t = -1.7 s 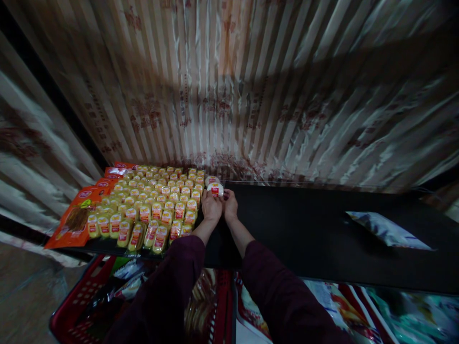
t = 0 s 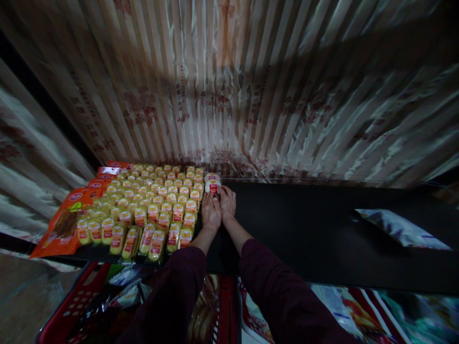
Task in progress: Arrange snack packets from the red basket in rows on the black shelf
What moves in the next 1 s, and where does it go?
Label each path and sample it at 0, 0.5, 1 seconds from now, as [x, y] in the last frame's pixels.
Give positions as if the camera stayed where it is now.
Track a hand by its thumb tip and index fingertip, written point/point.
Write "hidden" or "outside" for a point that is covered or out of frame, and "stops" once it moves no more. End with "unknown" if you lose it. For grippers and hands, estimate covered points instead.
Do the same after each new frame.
right hand: [218, 196]/[216, 187] [218, 197]/[216, 188] [226, 204]/[219, 200]

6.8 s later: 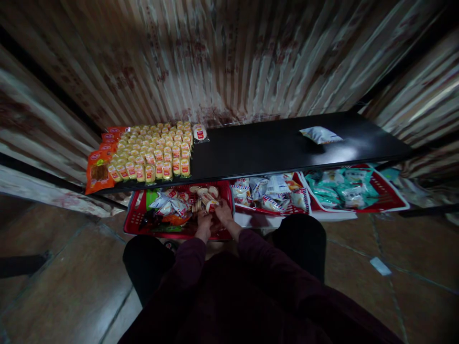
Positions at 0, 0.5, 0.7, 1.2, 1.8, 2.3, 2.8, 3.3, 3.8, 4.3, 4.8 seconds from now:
round white snack packet with red label: [212, 206] [211, 204] [209, 202] [208, 200] [208, 200] [208, 197] [204, 197] [204, 197] [209, 199] [210, 190] [211, 174]
left hand: [212, 215]/[207, 212] [211, 211]/[205, 209] [209, 208]/[202, 207] [208, 207]/[202, 203] [210, 206]/[204, 197] [207, 201]/[208, 202] [205, 202]/[210, 200] [205, 204]/[210, 199] [209, 207]/[203, 196] [205, 198]/[201, 191] [206, 181]/[201, 176]
right hand: [214, 206]/[217, 200] [215, 206]/[218, 195] [214, 207]/[215, 195] [214, 202]/[215, 191] [214, 201]/[212, 197] [212, 200]/[209, 197] [210, 205]/[207, 199] [211, 206]/[208, 202] [215, 201]/[211, 197] [218, 193]/[215, 187] [219, 176]/[217, 173]

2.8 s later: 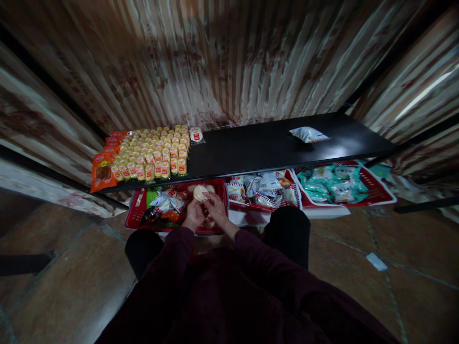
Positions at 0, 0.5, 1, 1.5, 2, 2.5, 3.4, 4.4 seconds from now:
round white snack packet with red label: [200, 193] [200, 194] [204, 195] [205, 187] [206, 172] [204, 158] [201, 143] [199, 142]
left hand: [201, 198]/[205, 197] [201, 200]/[205, 195] [204, 202]/[199, 193] [201, 194]/[197, 188] [201, 178]/[197, 174] [199, 163]/[197, 159] [202, 150]/[196, 143] [200, 151]/[198, 143]
right hand: [205, 201]/[202, 195] [206, 201]/[204, 198] [210, 196]/[207, 193] [213, 189]/[211, 185] [213, 173]/[212, 171] [211, 159]/[210, 157] [207, 145]/[206, 144] [205, 141]/[206, 141]

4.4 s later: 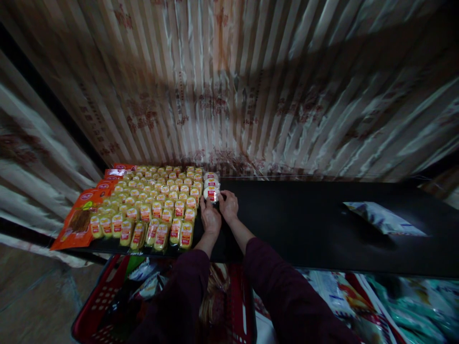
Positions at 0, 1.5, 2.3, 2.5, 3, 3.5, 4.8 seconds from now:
left hand: [211, 209]/[210, 196] [214, 205]/[213, 194] [214, 206]/[212, 194] [213, 206]/[211, 194] [213, 207]/[211, 194] [213, 205]/[210, 195] [200, 275]/[209, 267]
right hand: [221, 195]/[221, 193] [218, 192]/[220, 186] [217, 190]/[219, 185] [218, 191]/[219, 185] [216, 191]/[218, 186] [216, 194]/[219, 186] [210, 276]/[204, 266]

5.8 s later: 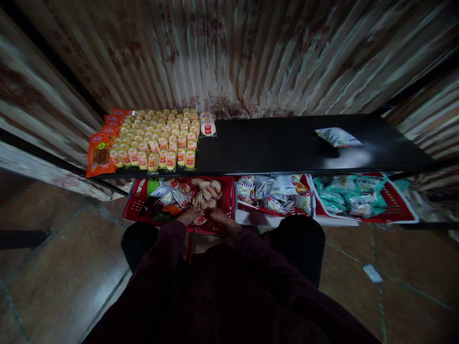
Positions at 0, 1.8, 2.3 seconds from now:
round white snack packet with red label: [200, 220] [208, 204] [205, 203]
left hand: [207, 213]/[203, 216] [202, 204]/[200, 201] [199, 202]/[194, 198]
right hand: [207, 216]/[203, 214] [213, 202]/[210, 201] [210, 209]/[211, 202]

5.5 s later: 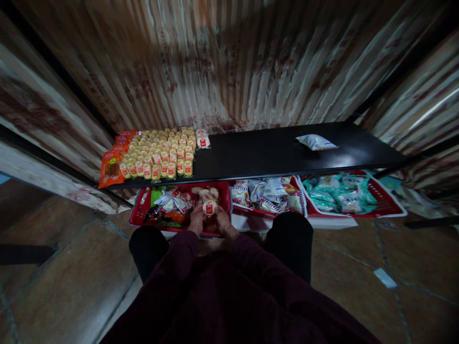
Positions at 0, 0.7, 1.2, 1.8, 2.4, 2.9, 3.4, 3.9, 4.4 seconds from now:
round white snack packet with red label: [209, 207] [211, 199] [211, 195] [211, 184] [212, 173] [210, 166] [209, 160] [207, 154] [206, 152]
right hand: [214, 207]/[214, 205] [216, 200]/[217, 198] [217, 197]/[218, 194] [218, 187]/[219, 184] [219, 174]/[219, 172] [217, 168]/[217, 166] [215, 164]/[215, 161] [214, 159]/[214, 155] [213, 157]/[212, 153]

